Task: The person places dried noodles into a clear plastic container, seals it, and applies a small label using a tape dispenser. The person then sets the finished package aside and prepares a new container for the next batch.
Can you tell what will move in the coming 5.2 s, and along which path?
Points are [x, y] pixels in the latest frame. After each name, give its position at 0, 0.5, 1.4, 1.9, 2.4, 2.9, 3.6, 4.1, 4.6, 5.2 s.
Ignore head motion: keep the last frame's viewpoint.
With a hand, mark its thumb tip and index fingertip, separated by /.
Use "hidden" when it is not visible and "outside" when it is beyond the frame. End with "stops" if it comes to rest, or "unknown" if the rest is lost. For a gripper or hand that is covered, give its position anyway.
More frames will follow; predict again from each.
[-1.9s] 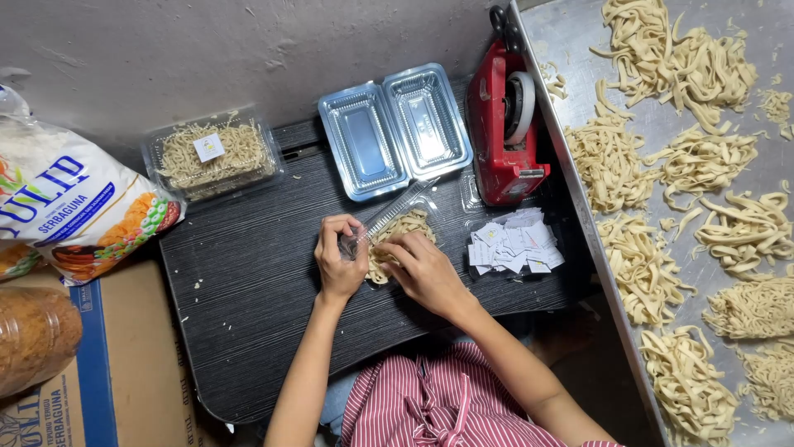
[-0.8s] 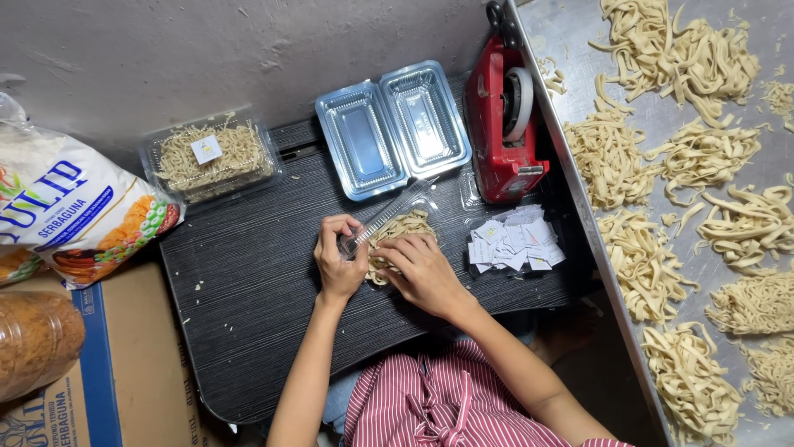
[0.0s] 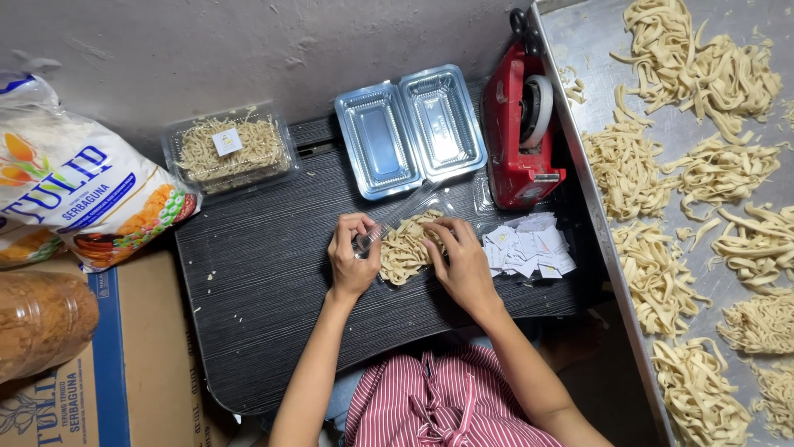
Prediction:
small bunch of noodle scraps: [573, 87] [573, 87] [573, 87] [574, 78] [611, 98] [440, 222] hidden hidden hidden hidden
left hand: [375, 227]/[363, 238] [375, 224]/[365, 235] [376, 227]/[369, 228] [378, 228]/[370, 231] [376, 228]/[368, 230] [376, 224]/[364, 231] [377, 225]/[365, 233] [378, 226]/[366, 232] [378, 227]/[366, 234] [375, 295]/[384, 270]
right hand: [425, 242]/[424, 228] [414, 262]/[415, 248] [586, 95]/[610, 66] [567, 87]/[562, 72] [599, 82]/[594, 83] [441, 233]/[441, 229] [434, 245]/[425, 229] [434, 246]/[430, 237] [428, 249]/[429, 245] [446, 250]/[442, 253]

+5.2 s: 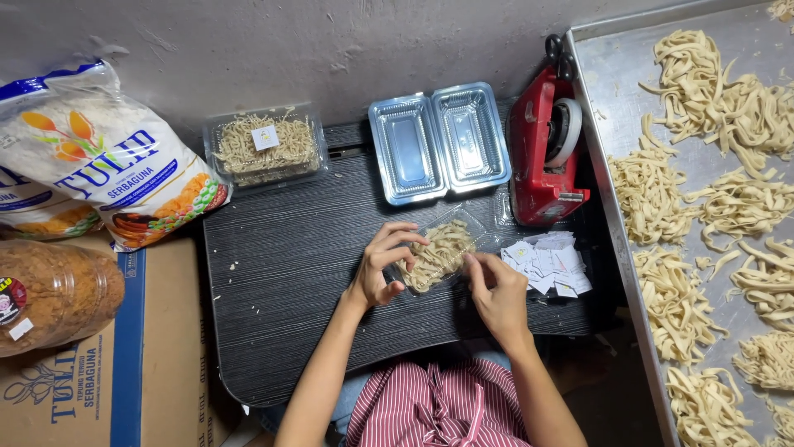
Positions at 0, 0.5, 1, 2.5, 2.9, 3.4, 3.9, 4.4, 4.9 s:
left hand: [400, 295]/[407, 273] [412, 298]/[413, 278] [437, 306]/[436, 275] [457, 295]/[459, 264] stops
right hand: [468, 259]/[464, 261] [457, 280]/[453, 289] [476, 271]/[464, 266] [582, 187]/[581, 187] [584, 191]/[600, 191] [586, 195]/[596, 204] [577, 200]/[585, 211] [569, 200]/[575, 205] [568, 201]/[562, 205]

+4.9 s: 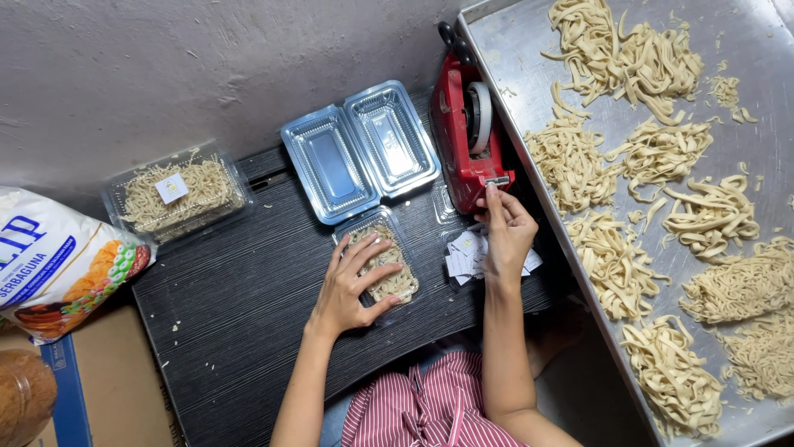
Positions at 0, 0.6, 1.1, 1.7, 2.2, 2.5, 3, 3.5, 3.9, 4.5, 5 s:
left hand: [403, 299]/[402, 270] [403, 300]/[402, 271] [405, 301]/[404, 270] [456, 192]/[455, 186] [506, 162]/[499, 162] [504, 165]/[505, 165] [499, 170]/[496, 172] stops
right hand: [489, 185]/[487, 189] [490, 186]/[502, 187] [498, 196]/[502, 187] [495, 186]/[498, 184] [495, 183]/[493, 183] [496, 182]/[494, 183] [499, 186]/[503, 183] [493, 183]/[494, 182] [497, 182]/[493, 183] [499, 179]/[493, 180] [500, 184]/[492, 187]

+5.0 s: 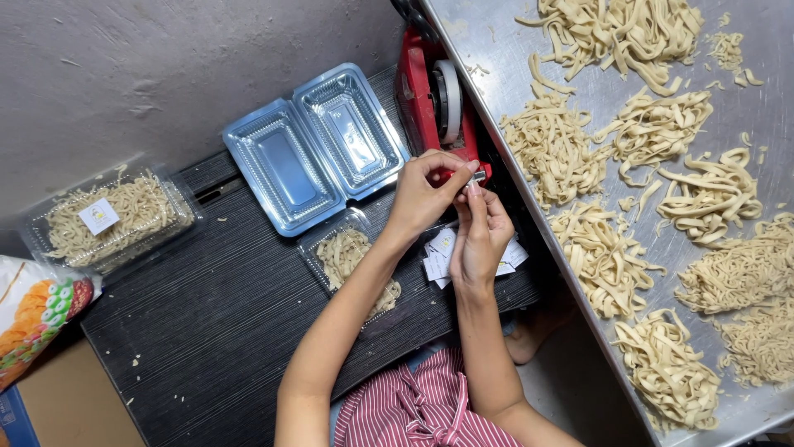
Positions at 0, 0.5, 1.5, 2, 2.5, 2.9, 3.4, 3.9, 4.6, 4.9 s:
left hand: [475, 169]/[474, 170] [471, 169]/[472, 171] [469, 174]/[470, 170] [467, 174]/[466, 167] [468, 176]/[466, 167] [465, 178]/[464, 169] [443, 149]/[438, 138] [361, 275]/[360, 276] [344, 307]/[350, 295] [343, 307]/[351, 294]
right hand: [474, 185]/[466, 188] [467, 188]/[466, 187] [467, 190]/[463, 191] [467, 191]/[468, 189] [467, 190]/[469, 189] [475, 192]/[471, 190] [386, 317]/[399, 306] [376, 327]/[384, 316] [380, 268]/[367, 271] [379, 269]/[368, 271]

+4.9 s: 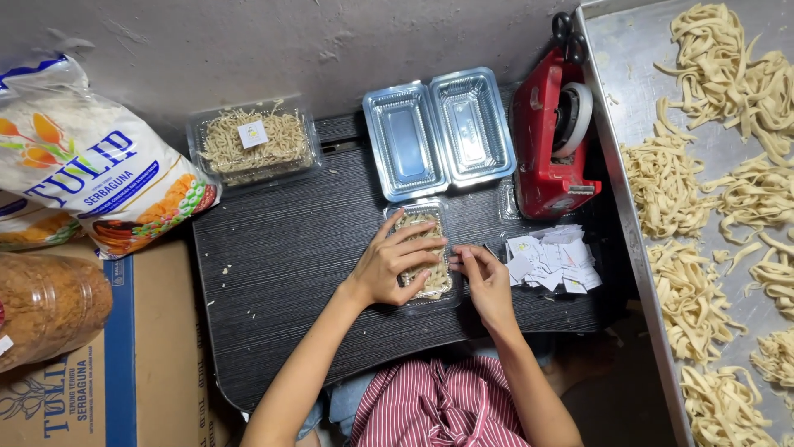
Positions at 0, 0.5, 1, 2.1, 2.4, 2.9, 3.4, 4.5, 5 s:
right hand: [467, 250]/[453, 250] [465, 250]/[457, 249] [467, 250]/[457, 243] [464, 251]/[458, 239] [456, 248]/[470, 227] [468, 252]/[491, 233] [470, 253]/[485, 233] [465, 249]/[475, 223] [473, 247]/[471, 234]

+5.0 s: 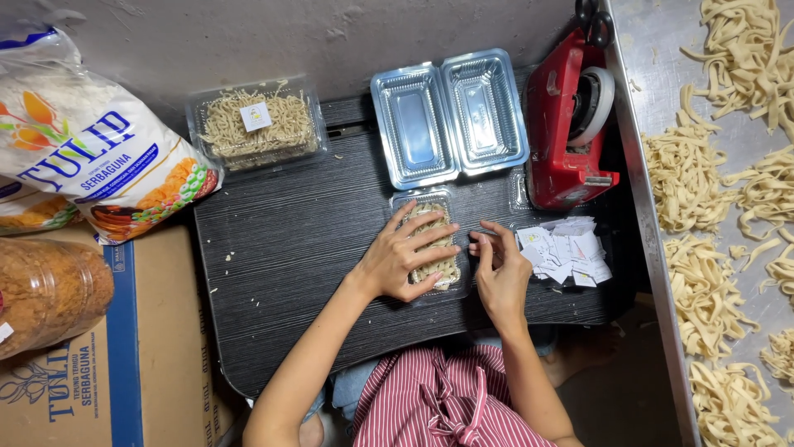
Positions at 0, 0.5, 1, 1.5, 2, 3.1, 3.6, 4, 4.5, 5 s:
left hand: [441, 276]/[458, 254] [441, 276]/[458, 254] [441, 276]/[458, 252] [441, 276]/[458, 252] [440, 276]/[456, 252] [441, 276]/[456, 253] [441, 276]/[457, 252] [440, 276]/[457, 252] [441, 276]/[457, 253] [448, 325]/[462, 268]
right hand: [484, 238]/[482, 224] [463, 241]/[466, 239] [462, 238]/[459, 240] [470, 241]/[461, 238] [466, 231]/[468, 237] [487, 234]/[481, 231] [474, 259]/[461, 240] [469, 246]/[471, 240] [461, 233]/[459, 242] [527, 203]/[523, 196]

